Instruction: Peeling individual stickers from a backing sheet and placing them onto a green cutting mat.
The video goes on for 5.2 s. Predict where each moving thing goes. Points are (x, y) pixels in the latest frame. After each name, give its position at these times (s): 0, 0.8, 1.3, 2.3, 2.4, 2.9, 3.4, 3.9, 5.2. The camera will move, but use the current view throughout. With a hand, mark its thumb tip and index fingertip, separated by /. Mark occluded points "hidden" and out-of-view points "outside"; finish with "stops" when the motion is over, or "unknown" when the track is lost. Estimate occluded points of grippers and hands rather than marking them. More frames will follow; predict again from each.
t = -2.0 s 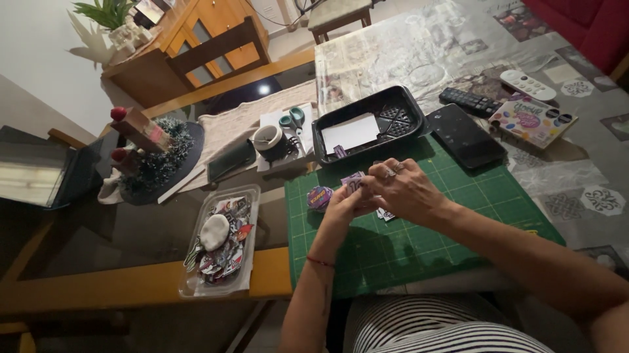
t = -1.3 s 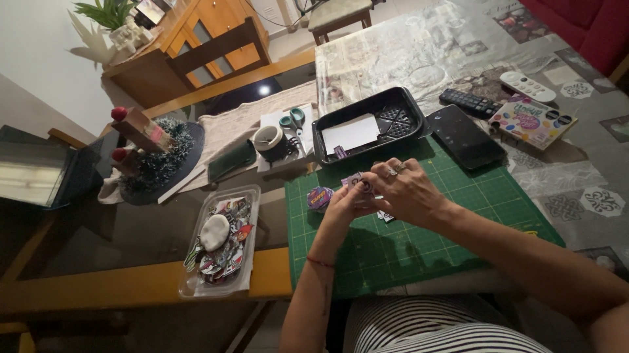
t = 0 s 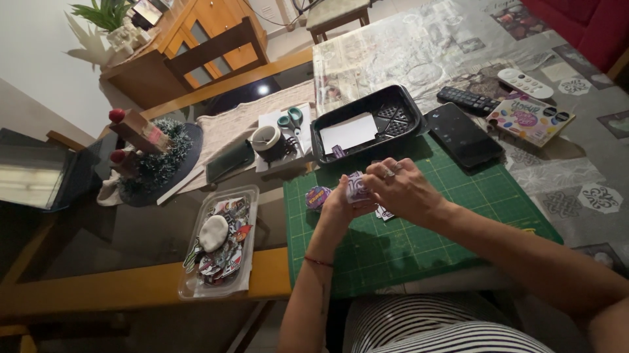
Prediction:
small bunch of purple and white 10 stickers: (357, 187) (345, 183) (355, 184) (364, 186) stops
purple and white 10 sticker: hidden hidden hidden hidden hidden hidden (356, 201) (368, 238) (368, 238)
purple and white 10 sticker: (359, 186) (386, 193) (391, 207) stops
left hand: (342, 174)/(364, 185) (343, 179)/(355, 171) (357, 184)/(363, 176) (349, 175)/(369, 180) (349, 174)/(369, 178) (349, 175)/(367, 173) (348, 176)/(365, 174) (346, 177)/(365, 177) (373, 193)/(380, 188)
right hand: (370, 187)/(369, 184) (398, 193)/(392, 190) (375, 182)/(376, 165) (366, 205)/(362, 175) (367, 206)/(363, 175) (368, 205)/(362, 175) (371, 203)/(364, 174) (371, 201)/(365, 173) (379, 181)/(376, 177)

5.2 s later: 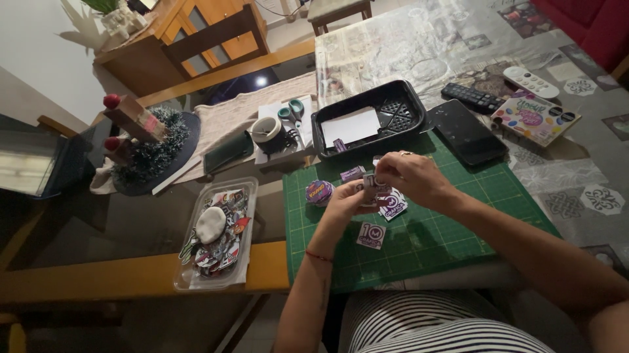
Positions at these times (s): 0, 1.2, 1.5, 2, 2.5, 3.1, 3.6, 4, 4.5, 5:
small bunch of purple and white 10 stickers: (369, 183) (367, 178) (367, 179) (367, 179) (365, 178) (354, 172) (354, 176) (355, 175) (357, 177) (365, 179)
purple and white 10 sticker: hidden hidden hidden hidden (369, 175) (385, 158) (391, 205) stops
left hand: (375, 189)/(381, 184) (369, 181)/(375, 178) (369, 185)/(375, 181) (372, 184)/(378, 182) (370, 184)/(375, 184) (357, 178)/(360, 172) (356, 180)/(358, 172) (357, 181)/(361, 173) (358, 183)/(361, 174) (368, 184)/(371, 177)
right hand: (380, 177)/(377, 172) (379, 173)/(379, 170) (381, 170)/(379, 168) (379, 177)/(380, 177) (374, 179)/(379, 178) (392, 159)/(390, 145) (388, 199)/(390, 187) (389, 222)/(379, 203) (390, 222)/(385, 200) (376, 186)/(369, 172)

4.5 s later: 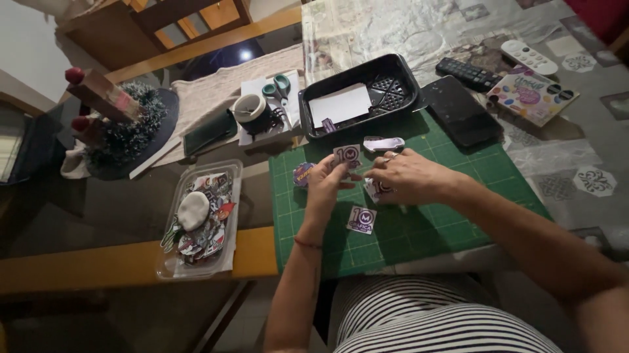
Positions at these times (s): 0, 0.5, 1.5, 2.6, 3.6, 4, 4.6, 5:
small bunch of purple and white 10 stickers: (347, 157) (355, 159) (357, 165) (359, 167) (356, 163) (354, 160) (348, 158) (335, 153)
purple and white 10 sticker: hidden hidden hidden hidden hidden (356, 160) (364, 150) (378, 171)
left hand: (348, 163)/(351, 154) (358, 164)/(361, 157) (359, 165)/(364, 165) (367, 171)/(369, 169) (358, 166)/(362, 162) (356, 165)/(361, 158) (353, 162)/(357, 156) (336, 156)/(341, 151)
right hand: (380, 203)/(376, 181) (366, 166)/(359, 152) (371, 158)/(366, 159) (371, 163)/(366, 167) (367, 166)/(359, 148) (364, 163)/(370, 159) (376, 149)/(375, 150) (382, 169)/(375, 160)

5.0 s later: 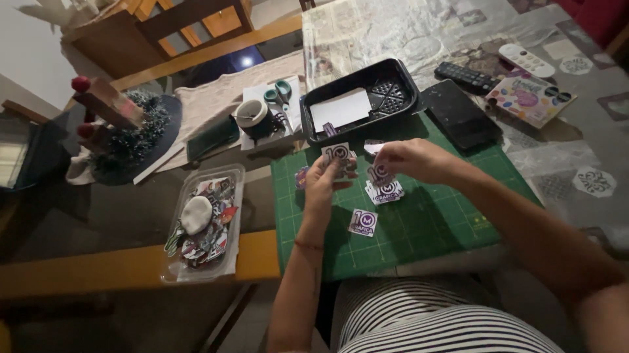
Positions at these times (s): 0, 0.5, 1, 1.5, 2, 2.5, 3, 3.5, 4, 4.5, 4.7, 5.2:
small bunch of purple and white 10 stickers: (336, 156) (353, 161) (349, 169) (348, 168) (348, 167) (358, 166) (376, 174) (385, 184) hidden hidden hidden hidden
purple and white 10 sticker: (379, 174) (385, 188) (385, 188) (385, 188) hidden hidden hidden hidden hidden hidden hidden hidden
black and white 10 sticker: hidden (355, 161) (372, 157) (376, 164) (385, 188) (385, 191) (385, 191) hidden hidden hidden hidden hidden
left hand: (338, 159)/(342, 154) (355, 166)/(358, 163) (358, 168)/(362, 167) (353, 165)/(359, 165) (351, 165)/(357, 158) (359, 164)/(370, 148) (352, 162)/(358, 145) (345, 158)/(353, 145) (336, 155)/(344, 145) stops
right hand: (383, 171)/(376, 163) (375, 161)/(374, 154) (377, 152)/(377, 149) (377, 160)/(378, 156) (383, 185)/(387, 175) (361, 169)/(364, 165) (381, 175)/(388, 175) (385, 184)/(400, 172) (361, 256)/(356, 219) (361, 255)/(353, 240) (359, 269)/(354, 246) (357, 249)/(350, 233)

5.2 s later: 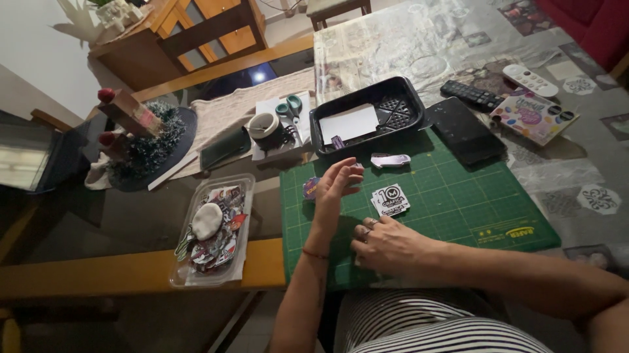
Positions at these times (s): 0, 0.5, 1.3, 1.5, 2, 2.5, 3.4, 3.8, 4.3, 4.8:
purple and white 10 sticker: hidden hidden hidden hidden hidden hidden hidden (373, 185) (379, 176) (392, 196)
left hand: (346, 167)/(354, 157) (345, 168)/(353, 157) (346, 168)/(354, 157) (346, 168)/(354, 157) (352, 169)/(360, 160) (361, 176)/(380, 182) (365, 188)/(372, 170) (368, 183)/(370, 174) (361, 177)/(364, 174) (360, 176)/(362, 173)
right hand: (361, 262)/(355, 245) (367, 279)/(357, 251) (364, 258)/(358, 245) (364, 261)/(359, 247) (376, 246)/(363, 244) (382, 191)/(371, 184) (371, 195)/(351, 180) (377, 186)/(383, 177) (386, 175)/(383, 171) (388, 199)/(385, 184)

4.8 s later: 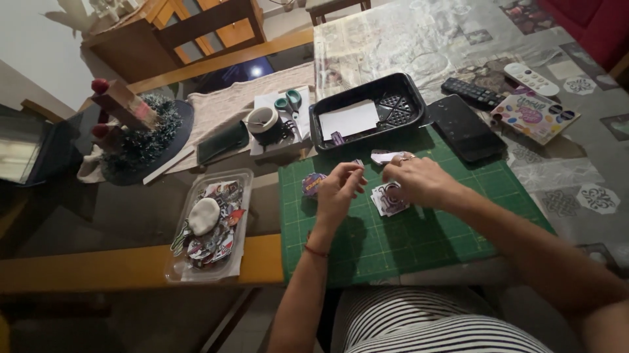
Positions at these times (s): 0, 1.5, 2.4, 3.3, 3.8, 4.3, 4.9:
pile of purple and white 10 stickers: (389, 199) (390, 206) (386, 203) (374, 185) stops
left hand: (361, 172)/(363, 169) (367, 177)/(370, 173) (366, 177)/(370, 173) (371, 193)/(372, 189) stops
right hand: (388, 196)/(385, 181) (394, 213)/(384, 189) (386, 215)/(377, 195) (383, 190)/(381, 175) (381, 191)/(374, 181) (384, 183)/(369, 174) (388, 185)/(385, 175)

